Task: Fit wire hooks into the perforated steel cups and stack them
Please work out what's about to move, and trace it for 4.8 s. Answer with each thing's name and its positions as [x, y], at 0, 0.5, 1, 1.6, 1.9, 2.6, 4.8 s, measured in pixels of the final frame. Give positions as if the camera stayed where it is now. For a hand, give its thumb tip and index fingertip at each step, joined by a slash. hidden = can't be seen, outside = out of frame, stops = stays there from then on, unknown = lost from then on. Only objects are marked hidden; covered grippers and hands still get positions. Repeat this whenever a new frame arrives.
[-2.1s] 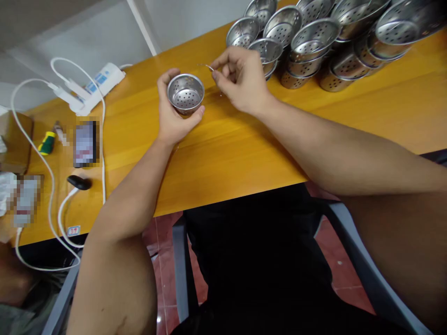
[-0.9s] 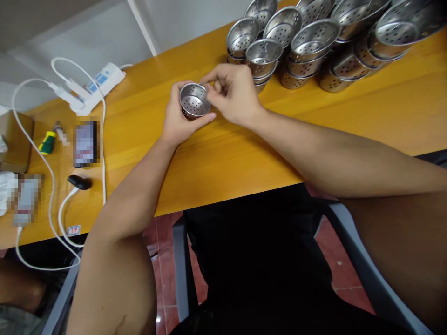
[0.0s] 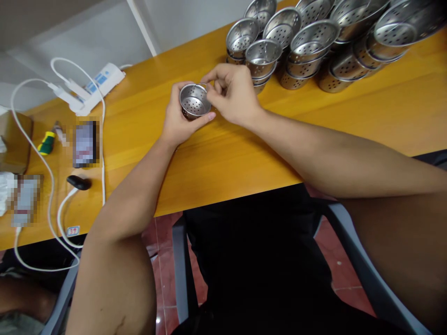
thin curved wire hook: [205, 86] [197, 94] [195, 102] [195, 104] [194, 104] [192, 97] hidden
left hand: [215, 118]/[194, 87] [201, 118]/[192, 89] [204, 122]/[195, 92] [206, 122]/[194, 92] [204, 120]/[193, 92] [203, 118]/[187, 88] [181, 98]/[171, 96]
right hand: [193, 95]/[200, 91] [191, 92]/[200, 98] [188, 106]/[203, 101] [188, 116]/[206, 105] [187, 112]/[203, 105] [195, 99]/[187, 89] [207, 100]/[201, 93]

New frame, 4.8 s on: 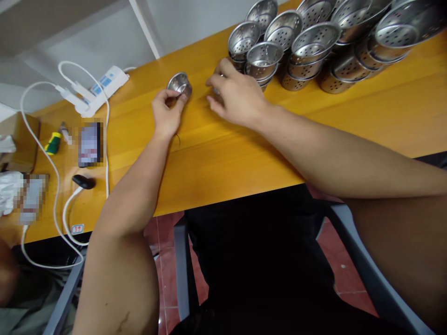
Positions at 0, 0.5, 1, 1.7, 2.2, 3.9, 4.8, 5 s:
perforated steel cup: [180, 87] [179, 84] [193, 97] stops
thin curved wire hook: [179, 141] [192, 143] [200, 137] [212, 130] [212, 129] hidden [219, 133] [223, 130]
left hand: [184, 99]/[174, 97] [173, 94]/[161, 85] [206, 112]/[183, 86] [202, 108]/[182, 84] stops
right hand: [209, 101]/[203, 94] [199, 140]/[195, 144] unknown

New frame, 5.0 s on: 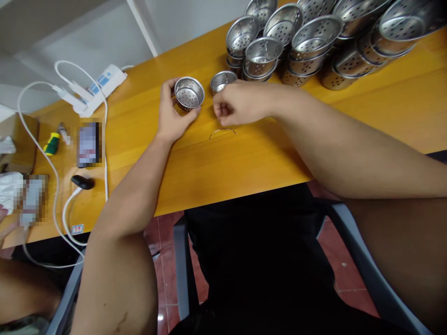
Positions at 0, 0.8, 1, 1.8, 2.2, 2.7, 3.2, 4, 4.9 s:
thin curved wire hook: [221, 129] [223, 134] [222, 132] [220, 124] [226, 133] [215, 117] [200, 114] [209, 74] [205, 86]
right hand: [222, 121]/[217, 121] [221, 141]/[220, 130] [226, 137]/[226, 129] [231, 123]/[231, 124] [236, 135]/[231, 128] [219, 125]/[215, 125] [191, 122]/[192, 118] [202, 73]/[202, 76] [193, 96]/[202, 96]

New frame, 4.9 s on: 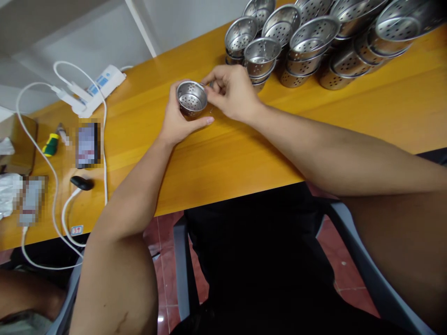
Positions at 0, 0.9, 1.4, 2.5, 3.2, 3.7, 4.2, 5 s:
thin curved wire hook: [204, 86] [204, 88] [204, 89] [198, 99] [197, 102] [194, 100] [189, 96] hidden
left hand: [207, 130]/[188, 84] [210, 127]/[192, 87] [209, 126]/[192, 88] [199, 125]/[191, 90] [203, 122]/[194, 91] [202, 119]/[192, 90] [196, 115]/[185, 87] [198, 107]/[180, 90]
right hand: [192, 96]/[202, 96] [193, 94]/[201, 97] [198, 94]/[201, 98] [192, 112]/[201, 103] [189, 112]/[202, 108] [191, 113]/[199, 102] [189, 111]/[195, 104] [197, 113]/[200, 111]

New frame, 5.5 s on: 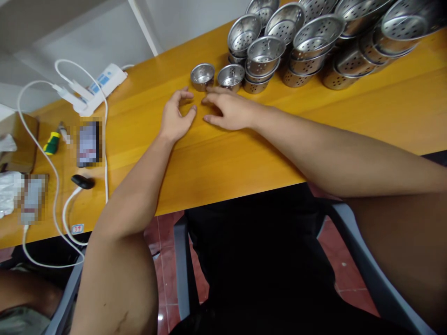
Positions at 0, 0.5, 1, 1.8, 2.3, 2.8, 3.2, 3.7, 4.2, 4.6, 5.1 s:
perforated steel cup: [230, 77] [233, 74] [233, 74] [233, 74] [233, 74] [233, 74] [233, 74] [233, 74] [231, 75] [217, 74] [196, 105]
perforated steel cup: [265, 54] [265, 54] [258, 55] [197, 102] [198, 107] [197, 106] [197, 103] [176, 102] [145, 99] stops
thin curved wire hook: hidden hidden hidden hidden hidden [199, 108] [198, 101] [211, 115] [226, 132] stops
left hand: [198, 105]/[191, 99] [198, 107]/[194, 102] [196, 108]/[192, 103] [207, 118]/[199, 85] [210, 127]/[202, 95] [204, 124]/[199, 95] [207, 120]/[197, 90] unknown
right hand: [200, 122]/[198, 110] [197, 114]/[191, 100] [244, 70]/[261, 61] [189, 120]/[193, 117] [204, 124]/[204, 124] [196, 120]/[211, 117] [189, 110]/[213, 105] [202, 135]/[215, 128] [217, 93]/[219, 86] [211, 91]/[215, 93] [195, 123]/[200, 122]

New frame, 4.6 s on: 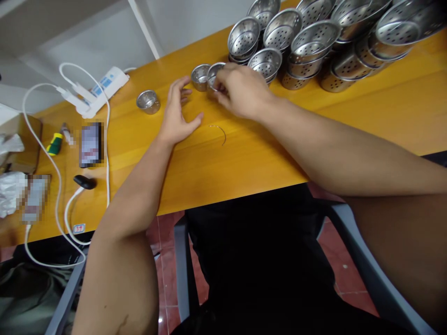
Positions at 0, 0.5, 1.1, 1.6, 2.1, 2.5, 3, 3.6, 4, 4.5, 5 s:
perforated steel cup: [217, 77] [197, 107] [196, 101] [141, 87] [140, 90] stops
perforated steel cup: [265, 63] [265, 63] [265, 63] [265, 63] [265, 63] [253, 65] [215, 71] [203, 83] [198, 96] [200, 104] [199, 102]
perforated steel cup: [258, 87] [258, 87] [258, 87] [258, 87] [252, 86] [248, 85] [204, 99] [193, 104] [192, 112] [194, 116] [191, 112]
thin curved wire hook: hidden [196, 105] [195, 97] [212, 121] [216, 127] stops
left hand: [206, 117]/[191, 78] [210, 125]/[200, 95] [208, 121]/[196, 88] [149, 95]/[126, 82] unknown
right hand: [212, 93]/[215, 95] [196, 124]/[201, 124] [185, 96]/[212, 104] [202, 129]/[207, 126] [224, 81]/[222, 67] [252, 82]/[248, 73] [203, 99]/[201, 102] [189, 99]/[193, 102] [184, 107]/[195, 110] [202, 123]/[212, 119] [196, 118]/[211, 112]

